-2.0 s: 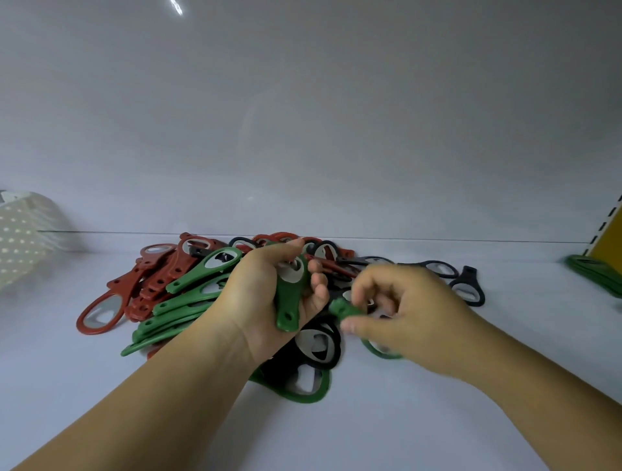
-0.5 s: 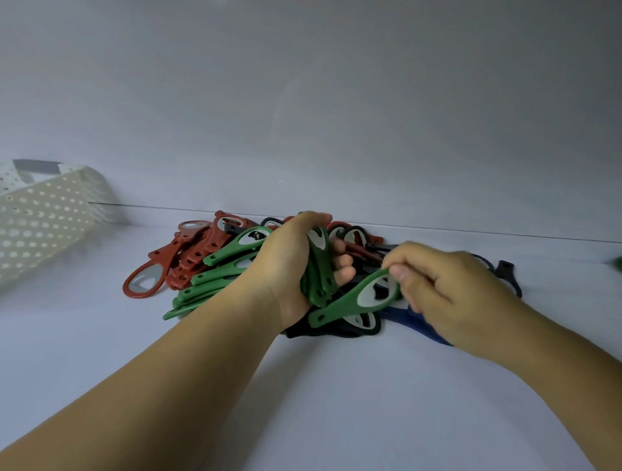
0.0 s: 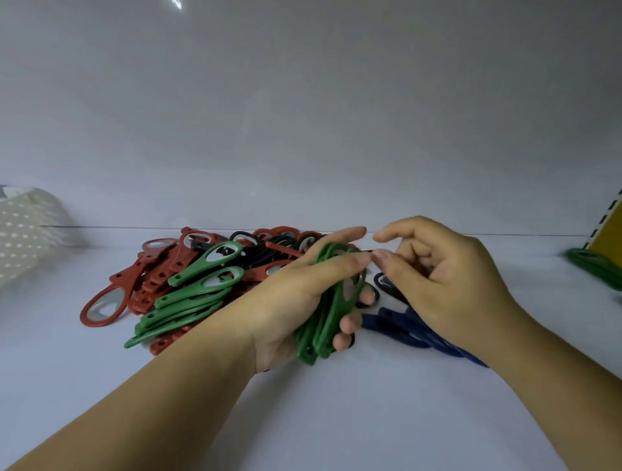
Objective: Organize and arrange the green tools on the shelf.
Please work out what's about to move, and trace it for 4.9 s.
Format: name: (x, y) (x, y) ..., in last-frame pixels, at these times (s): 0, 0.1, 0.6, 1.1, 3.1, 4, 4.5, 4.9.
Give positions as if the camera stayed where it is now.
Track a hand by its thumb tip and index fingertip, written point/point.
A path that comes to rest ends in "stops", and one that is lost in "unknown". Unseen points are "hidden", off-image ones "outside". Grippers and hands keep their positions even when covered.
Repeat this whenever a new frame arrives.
stack of green bottle openers: (332, 301) (317, 284) (353, 282) (378, 311) (561, 258) hidden hidden hidden
stack of green bottle openers: (185, 308) (185, 308) (185, 308) (185, 308) (185, 308) (212, 292) (194, 293) (202, 274)
left hand: (383, 260)/(380, 231) (355, 254)/(352, 222) (387, 275)/(375, 240) (384, 345)/(406, 272) (380, 326)/(397, 304) (240, 304)/(224, 251) (193, 289)/(204, 269) (189, 281)/(202, 283)
right hand: (370, 251)/(375, 253) (372, 253)/(380, 274) (332, 347)/(334, 336) (340, 372)/(356, 351) (557, 284)/(578, 275) (304, 252)/(327, 285) (295, 261)/(304, 286) (298, 252)/(309, 279)

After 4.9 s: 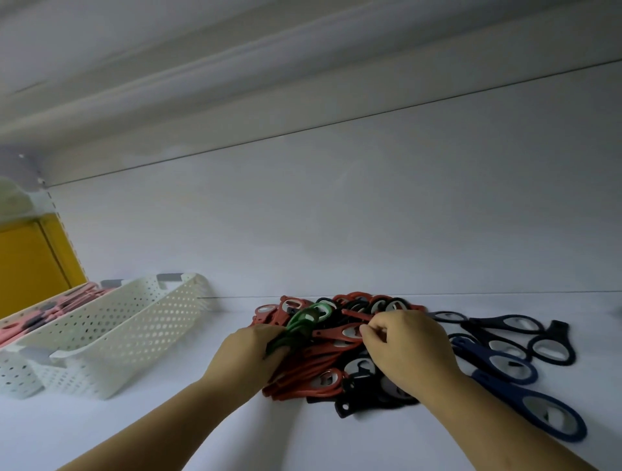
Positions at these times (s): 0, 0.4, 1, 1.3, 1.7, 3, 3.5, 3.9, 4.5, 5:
stack of green bottle openers: (294, 333) (340, 288) (346, 292) (352, 293) (351, 302) (327, 313) (346, 305) (341, 308) (339, 320) (397, 378)
left hand: (286, 339)/(294, 341) (349, 298)/(358, 297) (356, 294)/(367, 290) (363, 297)/(376, 292) (360, 300)/(377, 304) (322, 294)/(342, 294) (336, 276)/(335, 268) (339, 281)/(340, 275) (358, 289)/(365, 291) (416, 337)/(434, 324)
right hand: (363, 317)/(375, 340) (334, 320)/(341, 296) (365, 313)/(364, 282) (368, 313)/(370, 287) (351, 327)/(361, 289) (334, 335)/(345, 298) (362, 307)/(357, 306) (373, 297)/(364, 312) (364, 356)/(382, 366) (432, 409)/(456, 429)

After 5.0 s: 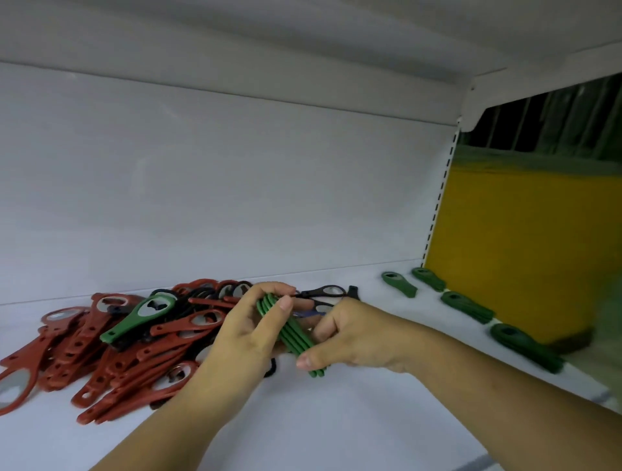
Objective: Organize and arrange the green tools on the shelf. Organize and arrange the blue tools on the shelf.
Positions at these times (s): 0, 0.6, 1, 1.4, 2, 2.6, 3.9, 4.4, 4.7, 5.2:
stack of green bottle openers: (292, 333) (435, 309) (429, 311) (420, 308) stops
single green bottle opener: (140, 317) (140, 317) (140, 317) (104, 326) (148, 266) (262, 297) (430, 307) stops
bunch of blue bottle openers: (309, 314) (309, 314) (309, 314) (309, 314) (309, 314) (309, 314) (309, 314) (324, 322) (322, 309) (262, 310)
left hand: (290, 302)/(298, 291) (304, 352)/(316, 351) (303, 348)/(314, 350) (197, 292)/(207, 281) (141, 278)/(147, 275) (266, 301)/(275, 304) (275, 338)/(290, 339) (276, 331)/(288, 333) (274, 312)/(289, 323) (251, 312)/(264, 299)
right hand: (297, 361)/(319, 368) (438, 330)/(462, 309) (423, 324)/(453, 312) (310, 322)/(345, 329) (269, 303)/(283, 326) (259, 320)/(257, 299) (316, 356)/(327, 317) (325, 359)/(330, 326) (329, 299)/(330, 295) (303, 289)/(295, 285)

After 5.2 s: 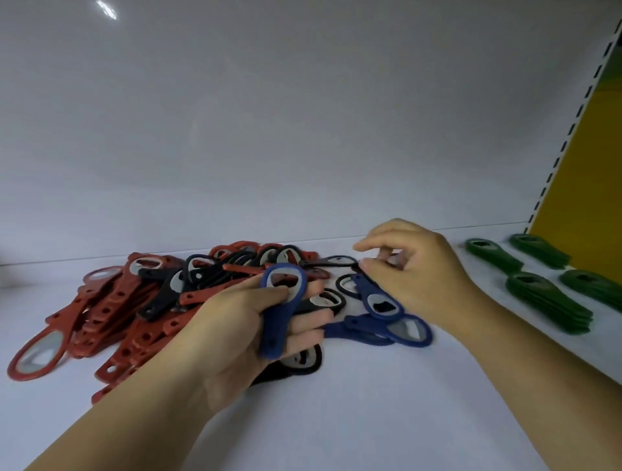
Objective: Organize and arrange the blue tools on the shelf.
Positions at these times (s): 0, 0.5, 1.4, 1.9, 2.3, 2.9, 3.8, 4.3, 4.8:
bunch of blue bottle openers: (279, 309) (324, 332) (329, 344) (315, 345) (297, 330) (276, 328) (297, 304) (338, 311) (341, 323)
left hand: (290, 287)/(307, 272) (314, 294)/(336, 304) (328, 344)/(353, 286) (304, 270)/(351, 299) (307, 305)/(325, 297) (287, 266)/(318, 294) (338, 287)/(330, 276) (364, 334)/(359, 273) (367, 357)/(367, 277)
right hand: (359, 260)/(348, 254) (363, 310)/(370, 317) (350, 321)/(358, 317) (336, 271)/(358, 265) (344, 306)/(340, 287) (340, 270)/(346, 282) (291, 390)/(288, 370) (327, 361)/(361, 357) (327, 393)/(351, 363)

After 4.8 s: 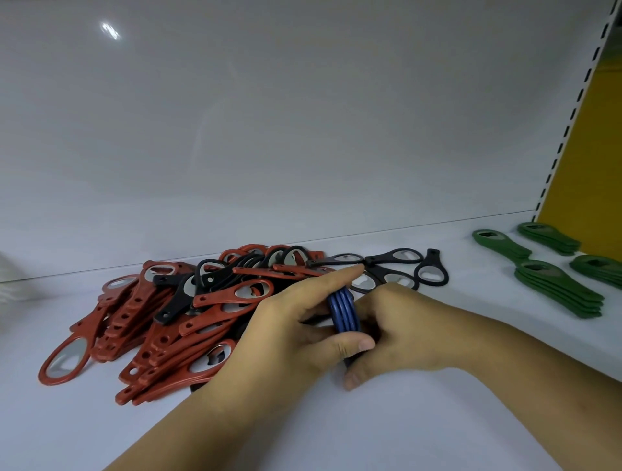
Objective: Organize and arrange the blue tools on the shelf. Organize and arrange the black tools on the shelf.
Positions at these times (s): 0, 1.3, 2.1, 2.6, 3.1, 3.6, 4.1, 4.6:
bunch of blue bottle openers: (345, 316) outside outside outside outside outside hidden hidden
bunch of black bottle openers: (398, 270) (398, 270) (398, 270) (332, 292) (354, 290) (369, 259) (332, 288) (320, 304)
left hand: (373, 347)/(370, 271) (453, 470)/(430, 370) (404, 376)/(411, 346) (298, 301)/(297, 313) (291, 291)/(297, 309) (325, 307)/(339, 320) (293, 263)/(360, 321) (317, 338)/(355, 319)
right hand: (337, 385)/(359, 355) outside (420, 285)/(439, 254) (315, 306)/(320, 261) (346, 308)/(374, 288) (357, 268)/(367, 254) (326, 315)/(323, 281) (315, 341)/(292, 264)

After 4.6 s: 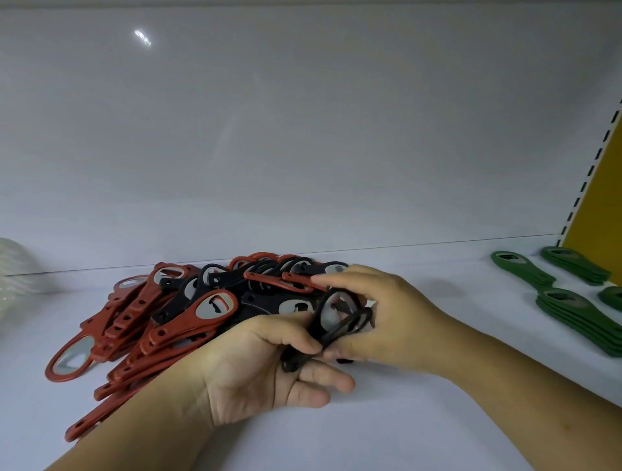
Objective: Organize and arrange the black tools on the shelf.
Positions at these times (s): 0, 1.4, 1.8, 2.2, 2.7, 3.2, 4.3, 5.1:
bunch of black bottle openers: (328, 325) (304, 339) (305, 333) (303, 339) (305, 338) (317, 332) (305, 310) (336, 321)
left hand: (323, 359)/(364, 340) (316, 319)/(333, 321) (324, 311)/(341, 313) (317, 320)/(331, 316) (318, 313)/(334, 319) (357, 344)/(344, 311) (351, 307)/(348, 294) (356, 359)/(359, 276)
right hand: (321, 360)/(302, 277) (383, 277)/(367, 268) (326, 317)/(315, 301) (337, 315)/(353, 298) (369, 256)/(372, 260) (327, 301)/(318, 290) (303, 369)/(302, 359) (317, 386)/(344, 361)

